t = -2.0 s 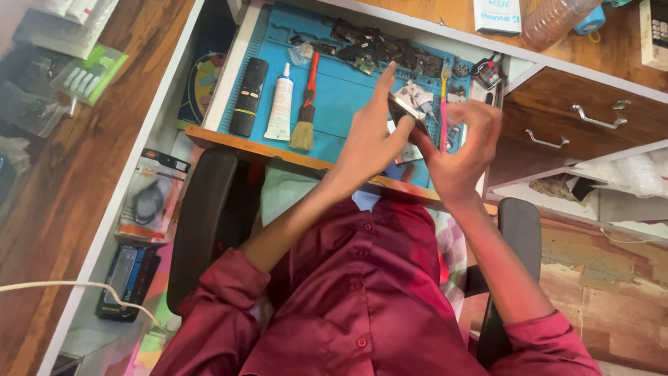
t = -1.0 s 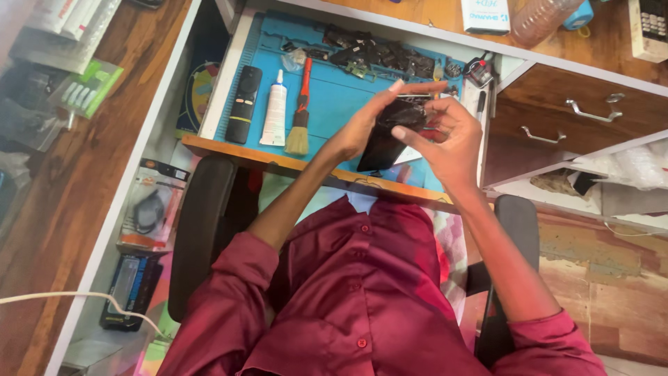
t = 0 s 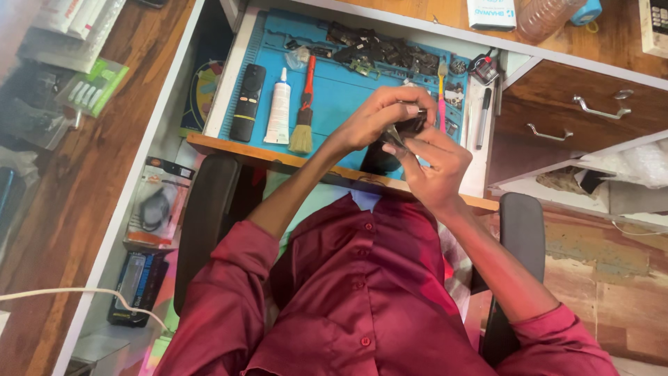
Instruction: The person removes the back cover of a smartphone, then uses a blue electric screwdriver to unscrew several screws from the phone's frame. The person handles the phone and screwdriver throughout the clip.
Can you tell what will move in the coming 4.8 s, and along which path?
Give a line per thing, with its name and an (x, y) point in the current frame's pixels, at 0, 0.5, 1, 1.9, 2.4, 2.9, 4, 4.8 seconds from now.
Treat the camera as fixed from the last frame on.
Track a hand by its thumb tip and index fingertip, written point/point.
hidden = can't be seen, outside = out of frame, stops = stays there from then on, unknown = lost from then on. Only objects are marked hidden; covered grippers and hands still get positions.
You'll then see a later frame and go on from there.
smartphone frame: (395, 136) (394, 132) (375, 122) (353, 106) (376, 130) (408, 117) (428, 108) (353, 162)
copper-backed phone screen panel: (386, 148) (388, 151) (382, 171) (381, 184) (419, 135) (414, 114) hidden (452, 118)
left hand: (411, 112)/(424, 122) (410, 110)/(421, 125) (374, 77)/(393, 89) (333, 46)/(360, 47) (389, 55)/(399, 76) (404, 71)/(395, 53) (409, 156)/(399, 148) (381, 178)/(326, 133)
right hand: (392, 146)/(401, 138) (401, 151)/(401, 147) (399, 171)/(385, 167) (385, 212)/(385, 197) (433, 126)/(455, 90) (442, 115)/(394, 115) (438, 133)/(427, 116) (442, 123)/(435, 97)

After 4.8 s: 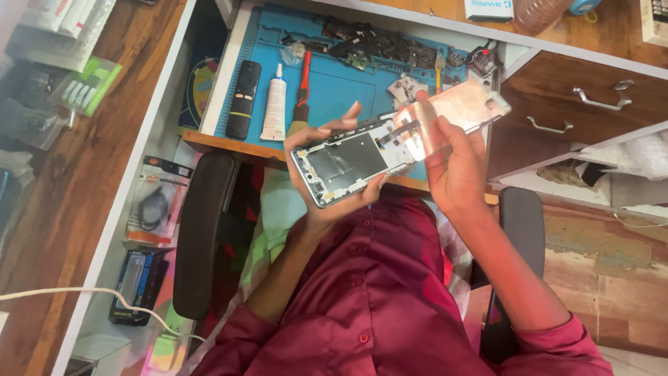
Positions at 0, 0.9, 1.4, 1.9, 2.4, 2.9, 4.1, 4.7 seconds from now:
smartphone frame: (353, 161) (311, 114) (269, 96) (362, 151) (322, 150) (320, 160) (327, 160) (307, 118)
copper-backed phone screen panel: (453, 116) (429, 139) (526, 130) (455, 147) (412, 147) (411, 158) (558, 249) hidden
left hand: (381, 177)/(325, 132) (290, 90)/(312, 89) (245, 70)/(281, 74) (392, 157)/(380, 137) (361, 153)/(342, 138) (356, 159)/(341, 140) (333, 145)/(344, 140) (319, 95)/(322, 97)
right hand: (443, 122)/(436, 95) (417, 137)/(412, 122) (515, 125)/(500, 109) (444, 155)/(443, 134) (449, 150)/(444, 142) (446, 162)/(439, 153) (585, 268)/(578, 269) (548, 163)/(549, 190)

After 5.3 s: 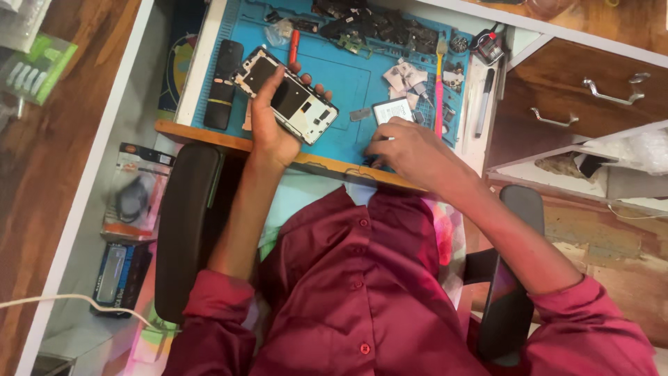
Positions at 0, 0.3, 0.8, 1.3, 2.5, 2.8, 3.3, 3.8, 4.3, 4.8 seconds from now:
smartphone frame: (287, 95) (288, 93) (295, 99) (286, 99) (283, 104) (287, 103) (286, 103) (306, 114) (387, 168) (418, 172)
left hand: (278, 68)/(296, 64) (282, 70)/(298, 66) (253, 64)/(298, 55) (248, 61)/(292, 52) (249, 72)/(288, 51) (254, 70)/(292, 49) (252, 70)/(290, 47) (255, 70)/(321, 51) (323, 91)/(441, 97) (365, 96)/(460, 107)
right hand: (381, 158)/(370, 153) (379, 157)/(376, 153) (582, 213)/(592, 212) (607, 261)/(625, 260) (467, 121)/(474, 114) (471, 135)/(482, 137) (449, 141)/(458, 142) (462, 139)/(462, 134) (462, 128)/(460, 131) (495, 144)/(462, 130)

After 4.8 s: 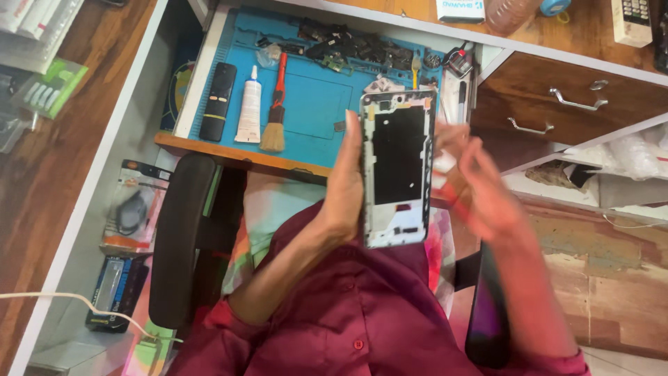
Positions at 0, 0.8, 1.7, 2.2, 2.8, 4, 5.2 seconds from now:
smartphone frame: (398, 168) (432, 214) (394, 232) (388, 228) (376, 226) (387, 242) (366, 197)
left hand: (347, 101)/(432, 111) (383, 157)/(450, 150) (364, 172)/(420, 158) (359, 163)/(417, 157) (337, 157)/(404, 146) (377, 177)/(420, 182) (319, 144)/(337, 134)
right hand: (470, 146)/(443, 137) (434, 223)/(459, 204) (422, 174)/(439, 162) (425, 160)/(442, 157) (463, 153)/(464, 155) (422, 178)/(418, 178) (497, 155)/(492, 156)

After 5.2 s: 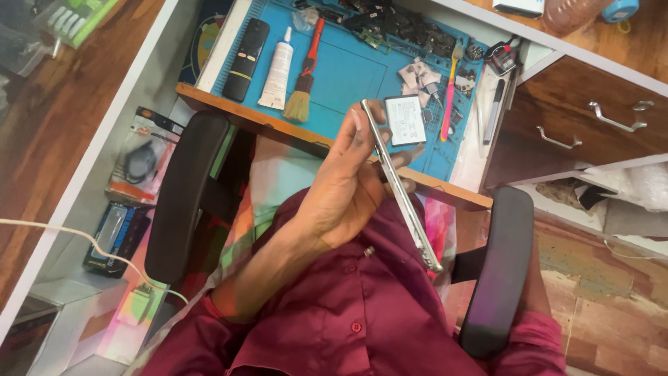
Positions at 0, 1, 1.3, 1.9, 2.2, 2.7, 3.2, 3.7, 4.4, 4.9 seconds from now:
smartphone frame: (401, 186) (355, 171) (350, 166) (306, 160) (316, 169) (321, 156) (325, 151) (358, 152) (359, 164) (358, 170)
blue electric screwdriver: (620, 9) (620, 9) (620, 9) (620, 9) (620, 9) outside (527, 58) (395, 277) (329, 314) (326, 310)
left hand: (364, 124)/(380, 116) (314, 86)/(382, 77) (306, 86)/(367, 68) (254, 98)/(296, 74) (276, 103)/(316, 76) (247, 97)/(306, 48) (268, 87)/(324, 53) (346, 81)/(402, 72) (364, 98)/(414, 100) (365, 105)/(410, 112)
right hand: (518, 166)/(513, 167) (586, 122)/(584, 126) (590, 115)/(587, 105) (458, 102)/(466, 79) (502, 73)/(509, 74) (593, 4)/outside (587, 128)/(588, 130) (438, 273)/(414, 235) (354, 305)/(339, 282) (353, 301)/(344, 285)

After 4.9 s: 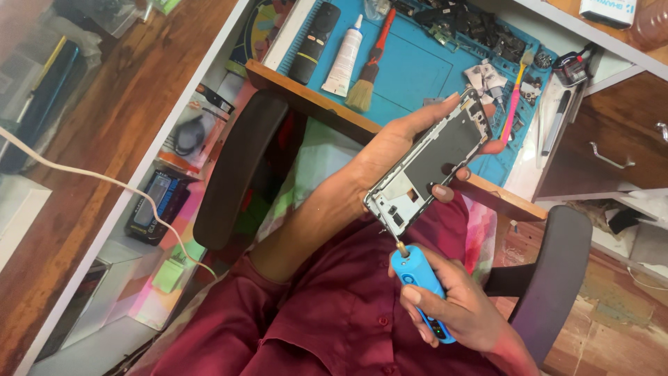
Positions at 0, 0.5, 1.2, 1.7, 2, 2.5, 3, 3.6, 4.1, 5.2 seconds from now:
smartphone frame: (429, 162) (429, 164) (430, 173) (430, 172) (428, 174) (427, 176) (427, 169) (426, 168) (424, 175) (401, 135)
blue electric screwdriver: (423, 292) (425, 292) (442, 280) (441, 282) (445, 279) (447, 277) (447, 280) (445, 278) (446, 279) (444, 307)
left hand: (450, 97)/(495, 109) (443, 94)/(498, 111) (421, 97)/(494, 122) (426, 100)/(497, 119) (427, 105)/(495, 119) (429, 108)/(493, 119) (418, 104)/(479, 101) (420, 105)/(475, 102) (421, 106)/(485, 110) (355, 75)/(407, 46)
right hand: (406, 291)/(394, 275) (407, 288)/(393, 272) (422, 274)/(408, 261) (418, 277)/(405, 263) (420, 274)/(407, 261) (421, 270)/(408, 257) (419, 272)/(406, 261) (419, 271)/(407, 262) (420, 269)/(408, 261) (417, 296)/(394, 275)

